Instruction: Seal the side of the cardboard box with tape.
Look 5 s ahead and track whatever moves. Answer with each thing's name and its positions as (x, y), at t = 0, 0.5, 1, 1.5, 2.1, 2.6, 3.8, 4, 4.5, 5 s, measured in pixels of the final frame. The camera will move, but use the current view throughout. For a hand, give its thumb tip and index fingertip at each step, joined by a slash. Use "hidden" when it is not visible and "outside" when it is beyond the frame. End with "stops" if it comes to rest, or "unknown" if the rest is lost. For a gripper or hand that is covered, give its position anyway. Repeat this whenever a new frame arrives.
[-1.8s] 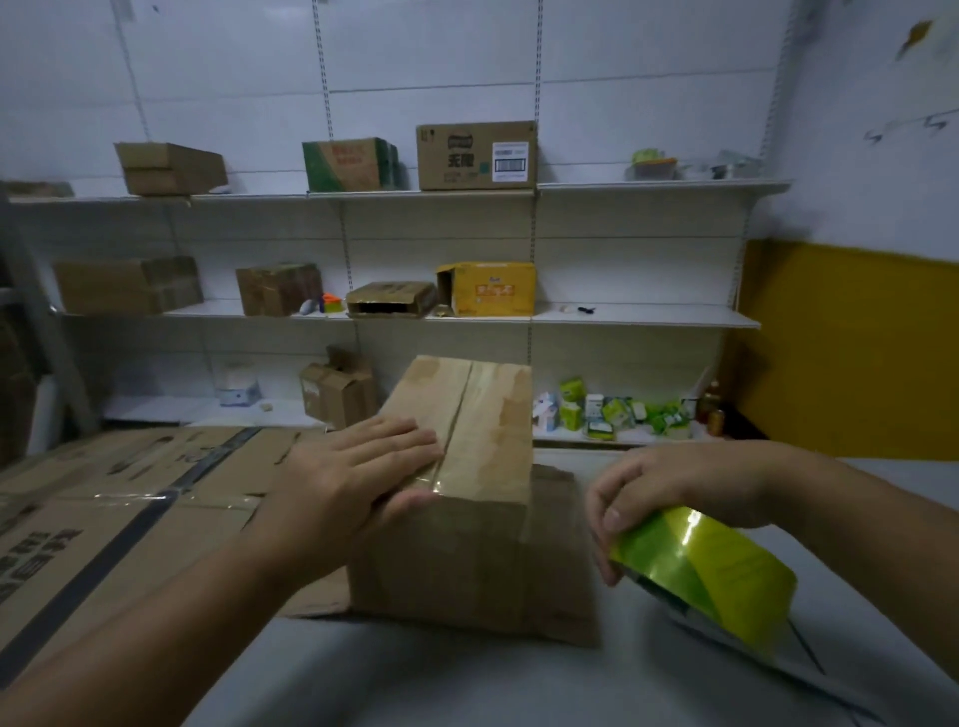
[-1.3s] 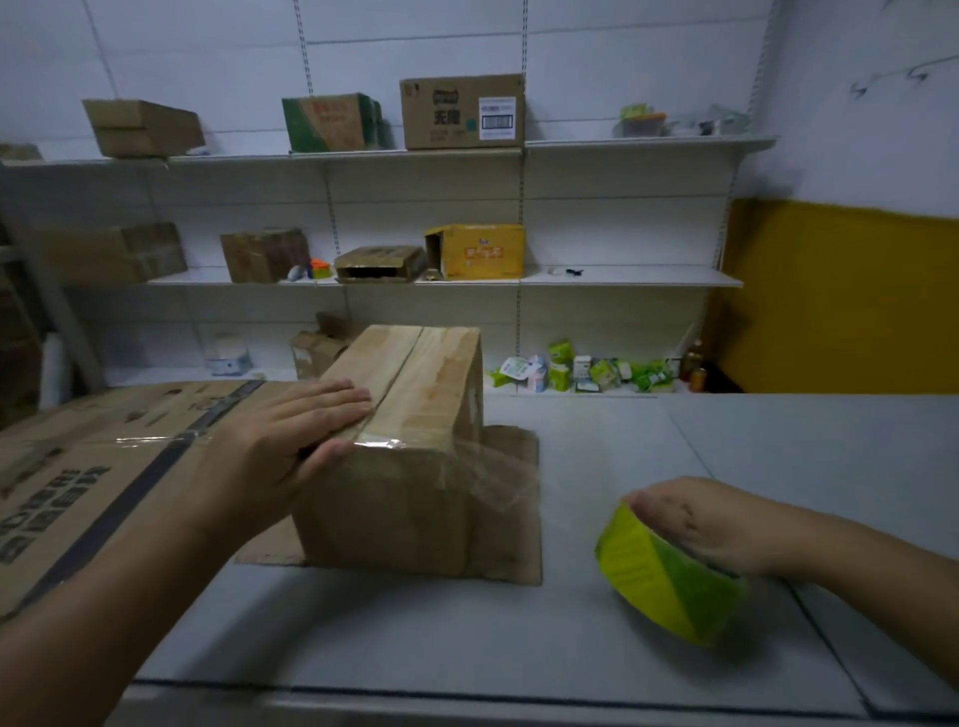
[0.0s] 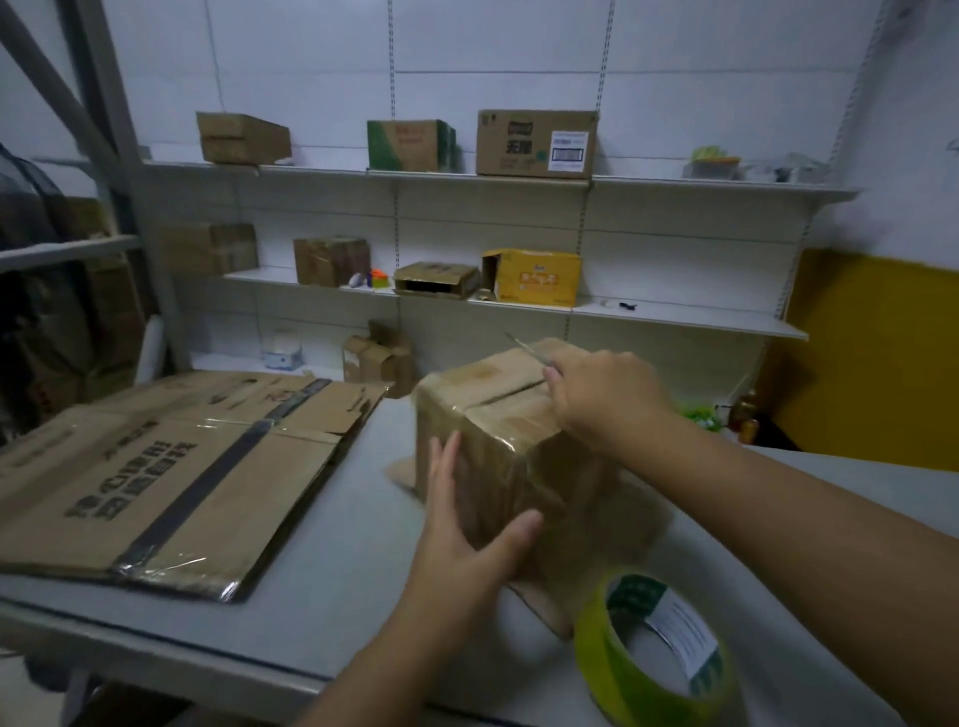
small plain cardboard box: (524, 465) (576, 457) (576, 457) (575, 450) (582, 441) (582, 441) (582, 441) (582, 441) (582, 441) (581, 458)
yellow-green roll of clear tape: (653, 657) (653, 657) (623, 669) (618, 660) (624, 676) (604, 678) (604, 686) (596, 694) (607, 701) (607, 710)
slim metal box cutter: (539, 358) (571, 366) (568, 363) (583, 408) (554, 482) (579, 497) (570, 503) (598, 503) (573, 518) (529, 421)
left hand: (554, 524)/(470, 419) (587, 543)/(564, 533) (568, 557)/(578, 582) (571, 565)/(582, 588) (569, 560)/(579, 588) (551, 557)/(565, 586) (564, 573)/(572, 602) (586, 583)/(580, 611) (597, 602)/(593, 622) (596, 608)/(601, 624)
right hand: (546, 359)/(547, 360) (595, 376)/(590, 377) (577, 362)/(581, 368) (596, 412)/(566, 405) (597, 486)/(566, 476) (630, 523)/(593, 502) (581, 522)/(563, 506) (604, 507)/(604, 517) (576, 535)/(583, 539) (520, 481)/(480, 395)

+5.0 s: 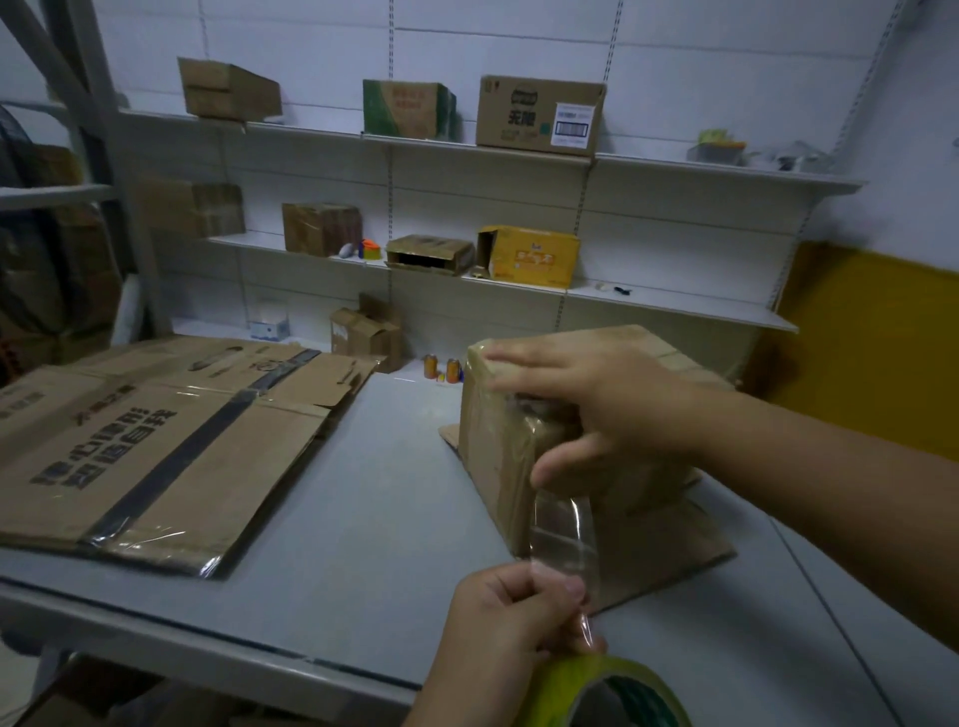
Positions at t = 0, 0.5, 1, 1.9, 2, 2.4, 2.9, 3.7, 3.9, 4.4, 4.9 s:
small plain cardboard box: (584, 442) (579, 448) (577, 440) (567, 441) (552, 436) (593, 453) (601, 446) stops
yellow-green roll of clear tape: (602, 699) (577, 667) hidden hidden hidden outside outside outside outside outside (925, 442)
slim metal box cutter: (536, 402) (515, 382) (527, 374) (649, 329) (645, 332) (623, 380) (828, 567) (901, 589) stops
left hand: (596, 597)/(601, 614) (603, 619)/(600, 643) (614, 630)/(598, 645) (613, 633)/(599, 653) (610, 641)/(600, 655) (601, 638)/(598, 662) (621, 597)/(648, 632) (671, 619)/(611, 535) (786, 708)/(716, 582) (626, 502)/(646, 505) (510, 397)/(517, 402)
right hand: (521, 463)/(481, 373) (479, 427)/(474, 337) (478, 433)/(505, 333) (619, 340)/(653, 354) (601, 347)/(617, 347) (597, 381)/(649, 390) (769, 547)/(770, 546) (731, 671)/outside (715, 667)/outside unknown

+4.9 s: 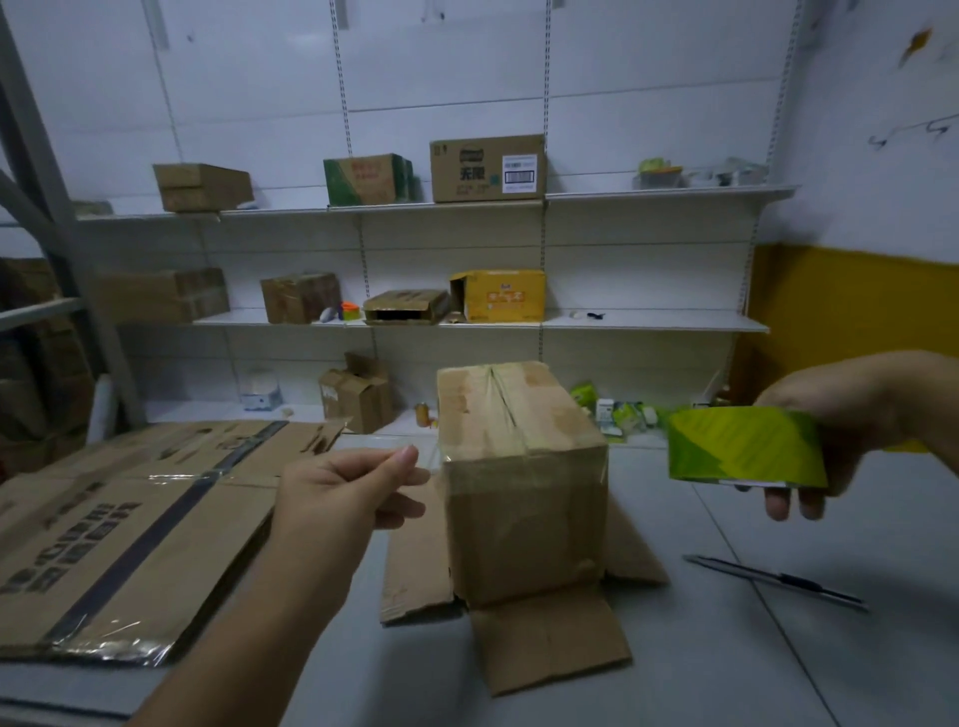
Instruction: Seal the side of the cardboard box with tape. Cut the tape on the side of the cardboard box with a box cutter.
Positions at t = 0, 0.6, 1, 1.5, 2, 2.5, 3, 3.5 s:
small plain cardboard box: (524, 480) (527, 481) (528, 474) (488, 495) (471, 501) (475, 506) (460, 491) (451, 488)
yellow-green roll of clear tape: (745, 447) (675, 450) (678, 450) (651, 488) (701, 555) (681, 596) (585, 649) (582, 632)
slim metal box cutter: (776, 580) (776, 580) (776, 580) (776, 580) (776, 580) (767, 578) (759, 577) (465, 389)
left hand: (412, 452)/(423, 455) (449, 463)/(451, 488) (520, 449)/(513, 432) (549, 434)/(530, 417) (493, 461)/(495, 452) (486, 460)/(492, 450) (450, 553)/(429, 538) (578, 603)/(511, 569)
right hand: (742, 440)/(750, 491) (683, 432)/(695, 480) (685, 442)/(696, 487) (663, 473)/(668, 517) (730, 566)/(733, 582) (715, 595)/(706, 609) (743, 578)/(752, 583) (474, 390)/(469, 389)

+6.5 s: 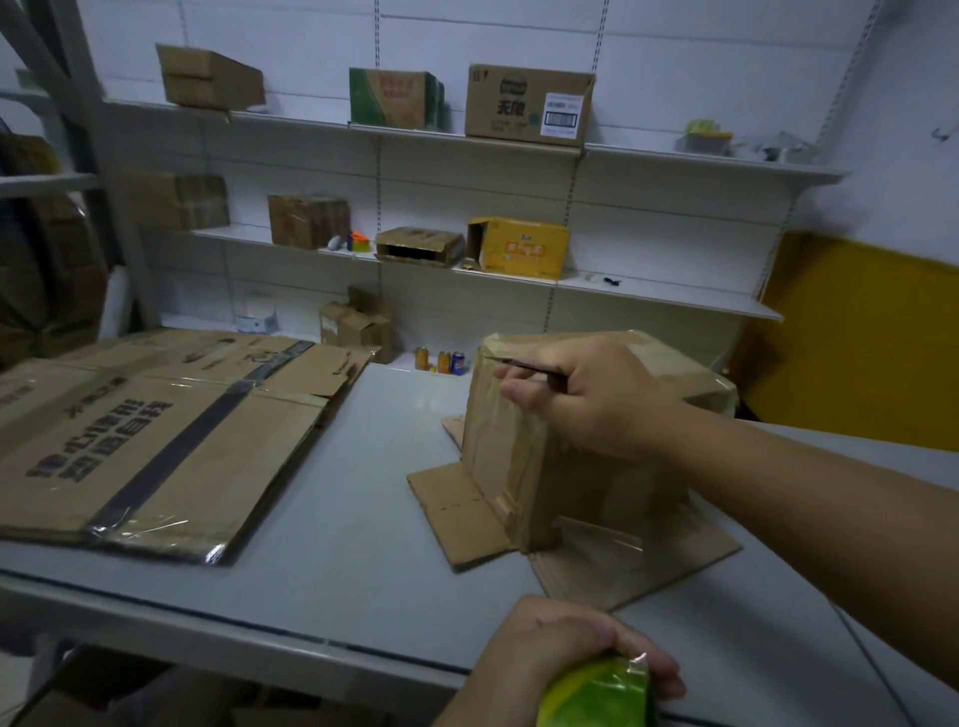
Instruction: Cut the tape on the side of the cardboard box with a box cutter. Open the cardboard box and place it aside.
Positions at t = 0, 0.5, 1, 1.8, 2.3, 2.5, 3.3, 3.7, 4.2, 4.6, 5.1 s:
yellow-green roll of clear tape: hidden hidden hidden (513, 548) (494, 556) stops
slim metal box cutter: hidden hidden hidden (563, 561) (730, 606) (808, 602) (889, 566) outside stops

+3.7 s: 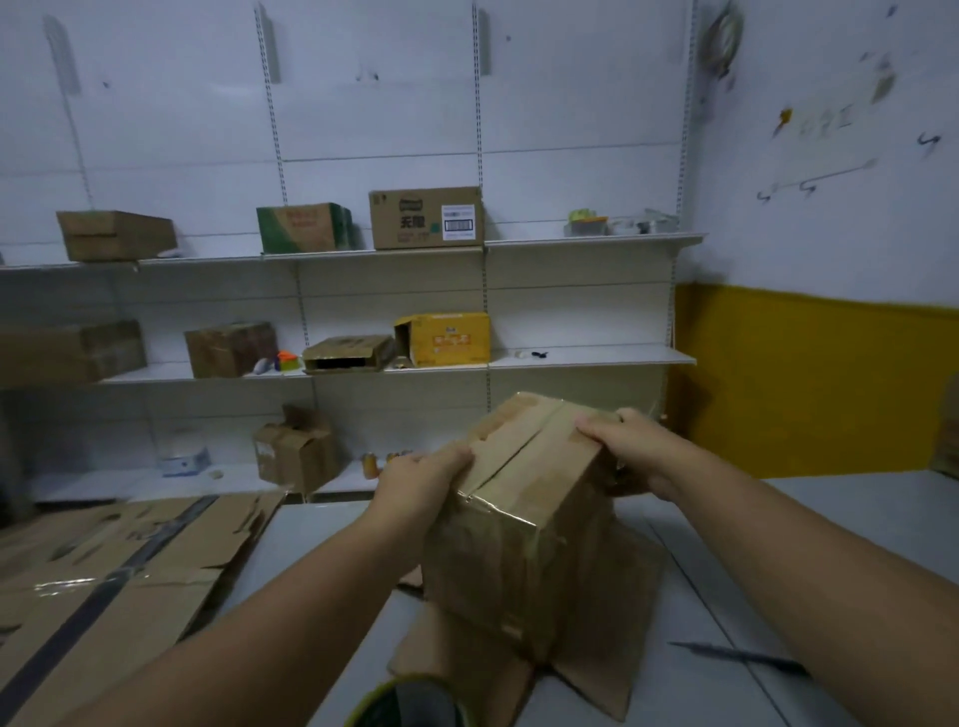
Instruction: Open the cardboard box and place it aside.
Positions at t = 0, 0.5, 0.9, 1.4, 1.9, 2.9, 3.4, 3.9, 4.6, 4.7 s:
small plain cardboard box: (524, 517) (507, 526) (507, 538) (516, 534) (519, 529) (930, 449) outside outside outside outside
left hand: (476, 440)/(467, 455) (426, 552)/(394, 450) (394, 373)/(403, 358) (440, 457)/(443, 439) (423, 458)/(446, 413) (803, 397)/(771, 354) outside outside outside outside
right hand: (571, 417)/(588, 427) (642, 448)/(592, 468) (575, 408)/(604, 359) (633, 462)/(647, 469) (648, 497)/(605, 428) outside outside outside outside outside

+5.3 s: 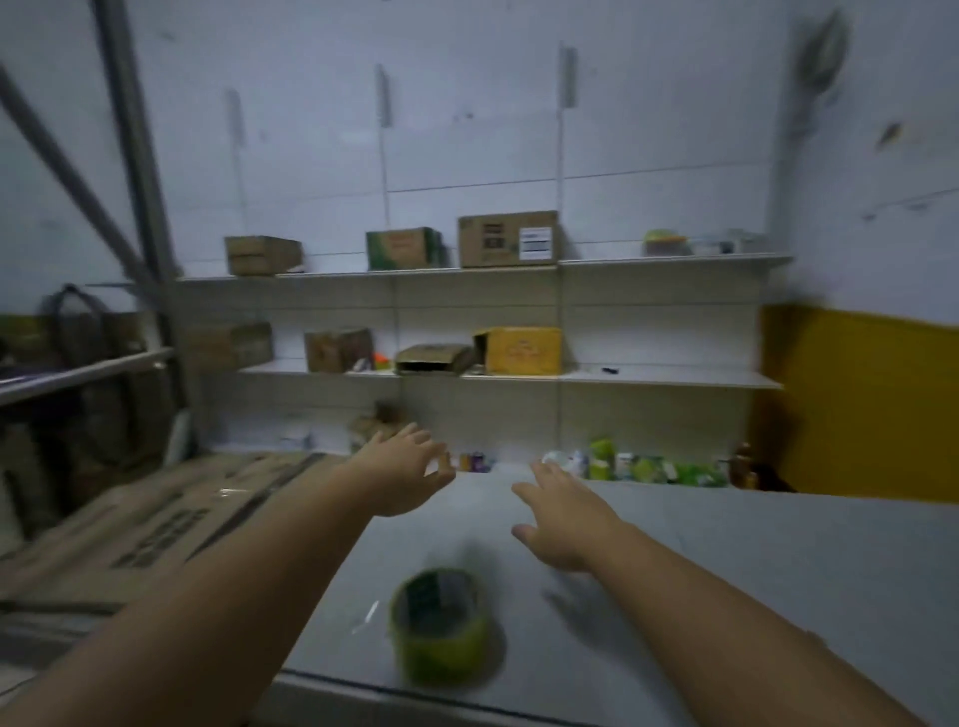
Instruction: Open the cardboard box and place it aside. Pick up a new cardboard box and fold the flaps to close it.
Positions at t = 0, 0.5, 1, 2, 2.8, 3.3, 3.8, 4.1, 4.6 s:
large printed cardboard box with black tape stripe: (172, 525) (172, 525) (172, 535) (175, 523) (444, 357) (573, 335) (575, 405) (570, 423) (564, 403)
left hand: (457, 471)/(452, 447) (250, 530)/(253, 496) (124, 544)/(110, 546) (46, 531)/outside (329, 418)/(334, 396) (501, 612)/(509, 548) (476, 523)/(468, 473) (457, 356)/(461, 320) (518, 276)/(505, 295)
right hand: (512, 520)/(512, 473) (290, 546)/(295, 505) (248, 550)/(282, 529) (247, 517)/(275, 493) (580, 306)/(601, 282) (687, 266)/(700, 233) (641, 287)/(613, 261) (654, 320)/(612, 302) (642, 325)/(631, 305)

